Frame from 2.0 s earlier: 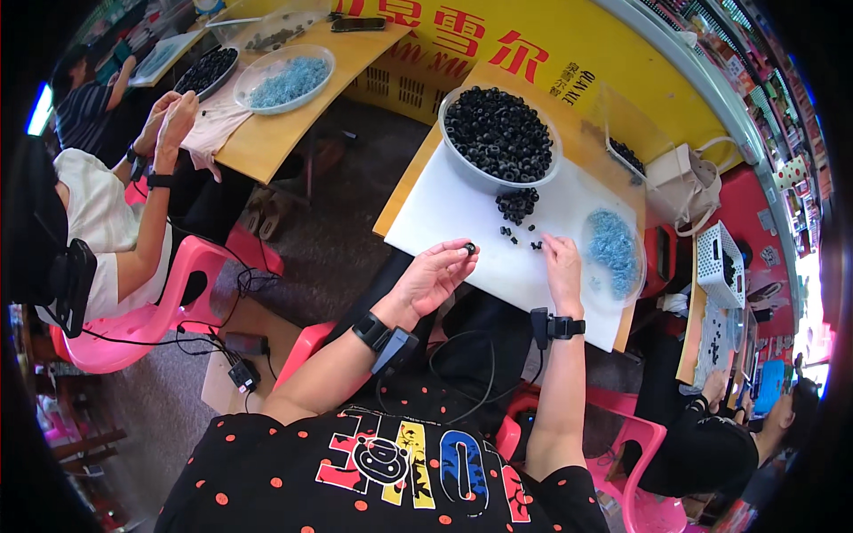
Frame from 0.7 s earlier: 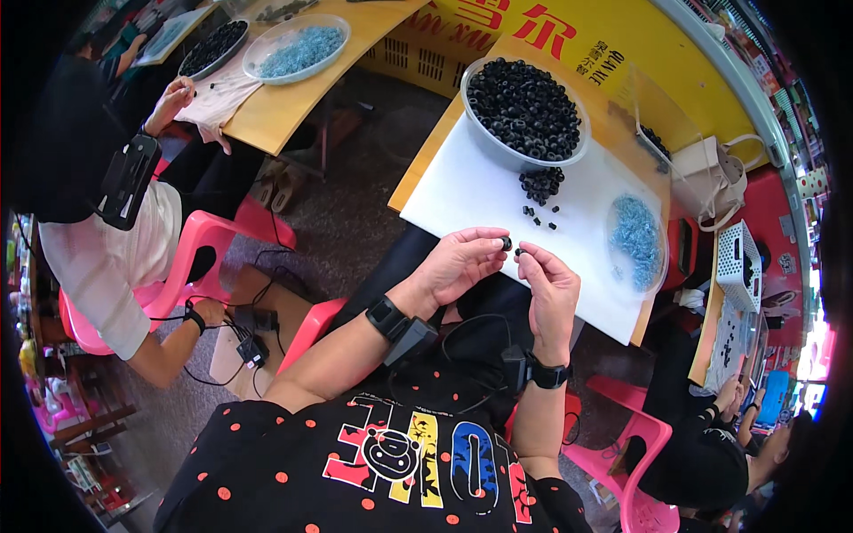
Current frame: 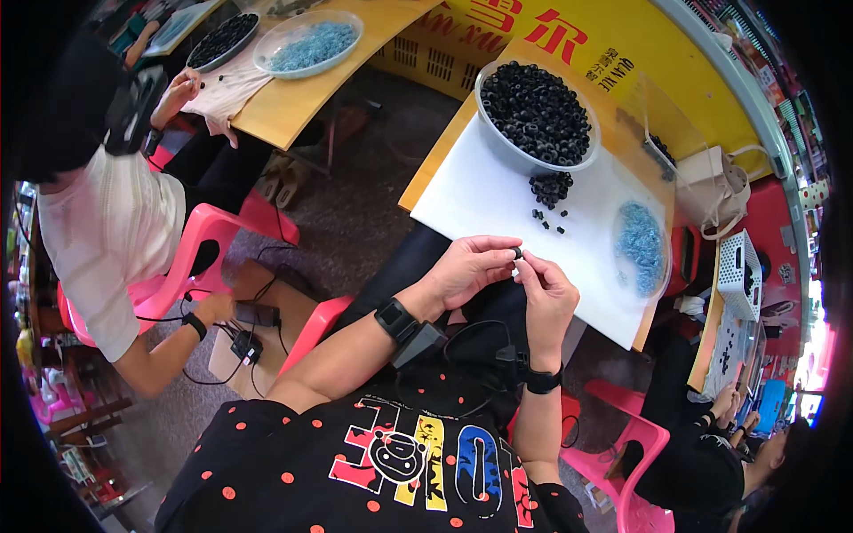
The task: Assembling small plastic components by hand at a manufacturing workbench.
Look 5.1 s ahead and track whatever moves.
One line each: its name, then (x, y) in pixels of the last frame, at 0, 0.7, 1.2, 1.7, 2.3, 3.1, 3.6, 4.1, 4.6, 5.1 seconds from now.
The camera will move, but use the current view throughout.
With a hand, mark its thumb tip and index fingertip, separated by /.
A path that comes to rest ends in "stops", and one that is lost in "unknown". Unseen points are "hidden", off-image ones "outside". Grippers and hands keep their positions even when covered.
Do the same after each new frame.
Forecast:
black plastic ring cap: (517, 252) (517, 267) (514, 285) (526, 249) hidden hidden (679, 130) hidden hidden hidden
black plastic ring cap: hidden hidden hidden hidden hidden hidden hidden (549, 200) (563, 214) (544, 232)
left hand: (505, 248)/(516, 240) (509, 258)/(520, 253) (508, 277)/(524, 263) (517, 237)/(519, 218) (515, 232)/(520, 226) (507, 232)/(514, 227) (511, 223)/(514, 217) (516, 223)/(517, 219) (519, 212)/(522, 208) (533, 229)/(538, 224)
right hand: (519, 264)/(523, 251) (515, 274)/(524, 255) (503, 292)/(515, 270) (516, 255)/(528, 231) (528, 235)/(530, 228) (522, 233)/(525, 227) (673, 171)/(663, 167) (546, 205)/(549, 194) (559, 226)/(562, 217) (551, 240)/(550, 232)

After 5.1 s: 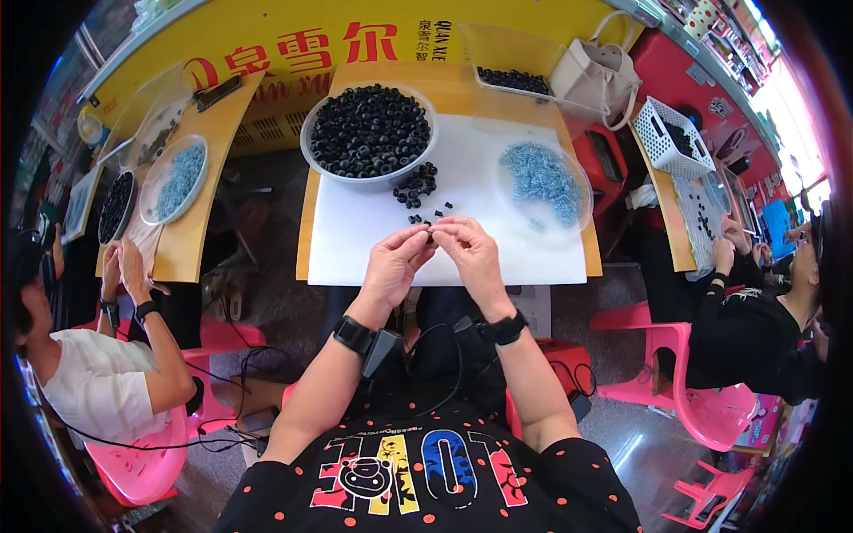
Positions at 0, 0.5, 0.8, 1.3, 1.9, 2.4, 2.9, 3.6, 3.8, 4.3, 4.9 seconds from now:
black plastic ring cap: (431, 231) (399, 241) (399, 243) (401, 244) hidden hidden (431, 238) (448, 245) (449, 251) (443, 261) (413, 249)
tiny light blue plastic pin: hidden hidden hidden hidden hidden (544, 215) (531, 212) (466, 247) (454, 254) hidden hidden
left hand: (419, 234)/(424, 225) (391, 242)/(393, 232) stops
right hand: (439, 235)/(436, 227) (540, 197)/(534, 193) (562, 202)/(558, 199) (538, 206)/(543, 206) (551, 201)/(551, 201) (547, 216)/(548, 210) (537, 215)/(528, 204) (472, 254)/(473, 245) (460, 259)/(460, 249) (446, 263)/(446, 254) (459, 204)/(458, 195)

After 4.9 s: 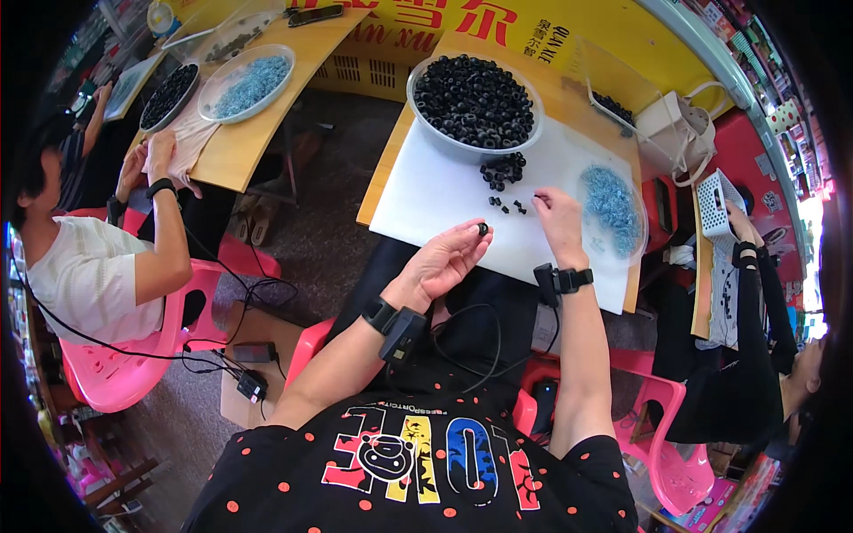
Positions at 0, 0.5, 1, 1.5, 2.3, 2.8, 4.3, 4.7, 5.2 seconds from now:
black plastic ring cap: (482, 229) (496, 240) (498, 244) (490, 252) (480, 275) (476, 220) (470, 205) (487, 234) (493, 247)
small black plastic plug: (536, 197) (514, 240) (504, 247) hidden hidden hidden hidden (492, 237) (501, 247)
left hand: (472, 228)/(480, 222) (484, 234)/(491, 231) (487, 239)/(494, 232) (480, 246)/(490, 239) (473, 266)/(488, 247) (474, 222)/(479, 212) (465, 208)/(467, 196) (475, 235)/(479, 224) (478, 241)/(486, 237)
right hand: (531, 201)/(531, 192) (516, 246)/(516, 231) (505, 253)/(508, 241) (493, 263)/(500, 250) (472, 281)/(474, 261) (484, 232)/(484, 217) (486, 228)/(491, 207) (492, 243)/(498, 228) (501, 257)/(507, 238)

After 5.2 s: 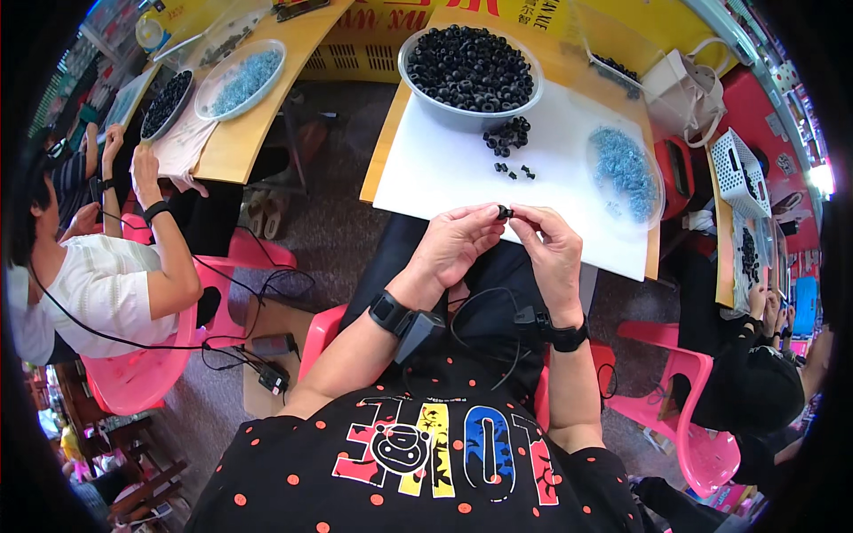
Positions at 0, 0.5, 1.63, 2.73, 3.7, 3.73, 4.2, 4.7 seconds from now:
black plastic ring cap: (503, 213) (515, 221) (500, 218) hidden hidden hidden (514, 196) (648, 37)
right hand: (511, 224)/(515, 203) (518, 235)/(526, 217) (524, 217)/(516, 219) (500, 202)/(500, 191) (499, 201)/(501, 197) (498, 202)/(501, 197) (513, 205)/(515, 186) (646, 95)/(645, 87)

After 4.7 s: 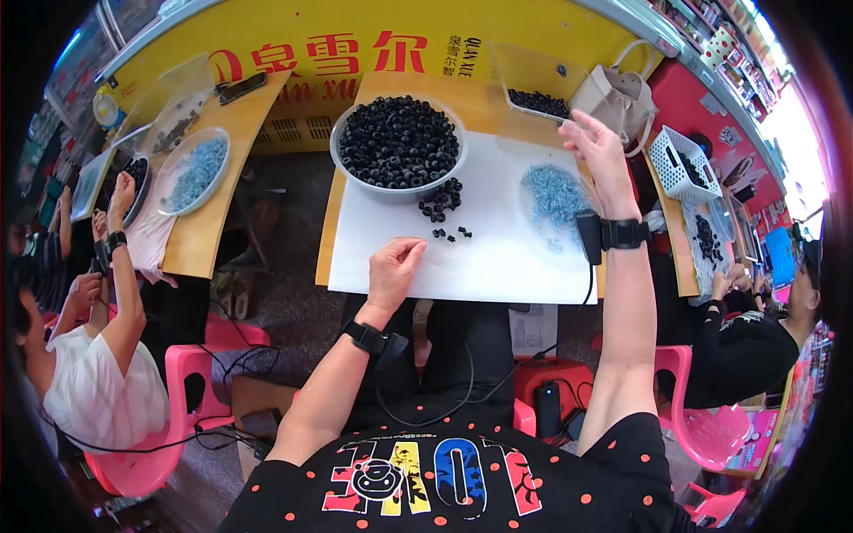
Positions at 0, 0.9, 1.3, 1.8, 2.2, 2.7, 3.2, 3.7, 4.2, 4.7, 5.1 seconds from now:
tiny light blue plastic pin: hidden hidden hidden hidden hidden hidden hidden hidden (567, 213) (542, 228) (527, 233)
left hand: (422, 247)/(422, 245) (415, 244)/(416, 239) (431, 233)/(433, 223) (416, 233)/(420, 227) (417, 234)/(422, 228) (417, 232)/(421, 227) (427, 234)/(430, 230) (422, 230)/(423, 225) (457, 226)/(458, 218) (530, 232)/(532, 233) (515, 233)/(519, 233)
right hand: (565, 130)/(565, 119) (556, 238)/(557, 234) (565, 234)/(565, 231) (562, 215)/(558, 206) (572, 219)/(565, 212) (559, 224)/(560, 224) (567, 228)/(566, 222) (571, 217)/(570, 209) (568, 219)/(570, 208) (549, 232)/(550, 218) (533, 235)/(528, 224)

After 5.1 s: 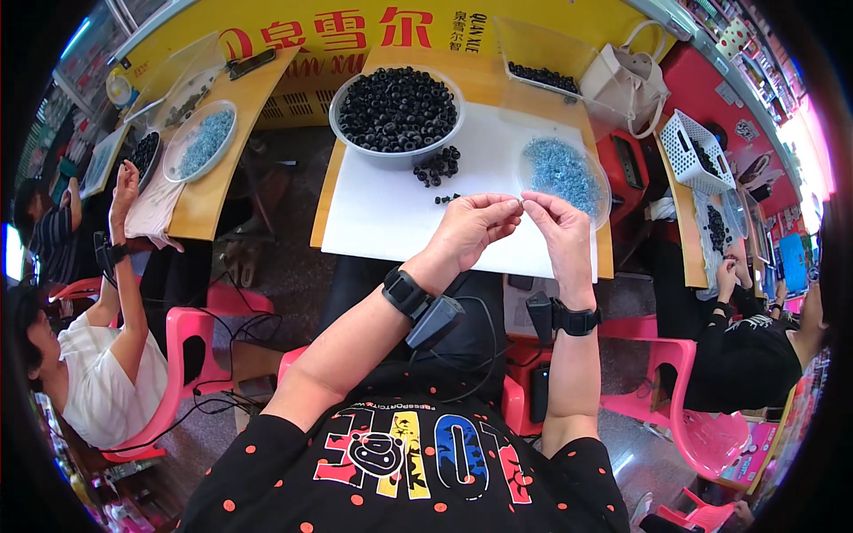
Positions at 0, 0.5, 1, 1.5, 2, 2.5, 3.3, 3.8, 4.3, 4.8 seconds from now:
tiny light blue plastic pin: (521, 201) (513, 209) (549, 201) (505, 208) (453, 217) hidden hidden (454, 217) hidden hidden
black plastic ring cap: hidden hidden hidden hidden hidden hidden hidden (408, 205) (384, 227) (384, 245)
left hand: (509, 201)/(514, 201) (504, 197)/(507, 205) (465, 196)/(469, 199) (428, 219)/(432, 217) (445, 220)/(442, 216) (424, 219)/(424, 217) (443, 184)/(445, 184) (396, 210)/(405, 199) (366, 225)/(375, 217) (365, 242)/(384, 236)
right hand: (527, 203)/(524, 193) (514, 214)/(516, 209) (548, 203)/(549, 198) (502, 180)/(502, 176) (460, 217)/(459, 213) (465, 226)/(469, 224) (493, 238)/(495, 241) (460, 220)/(455, 217) (420, 229)/(416, 219) (427, 105)/(420, 106)

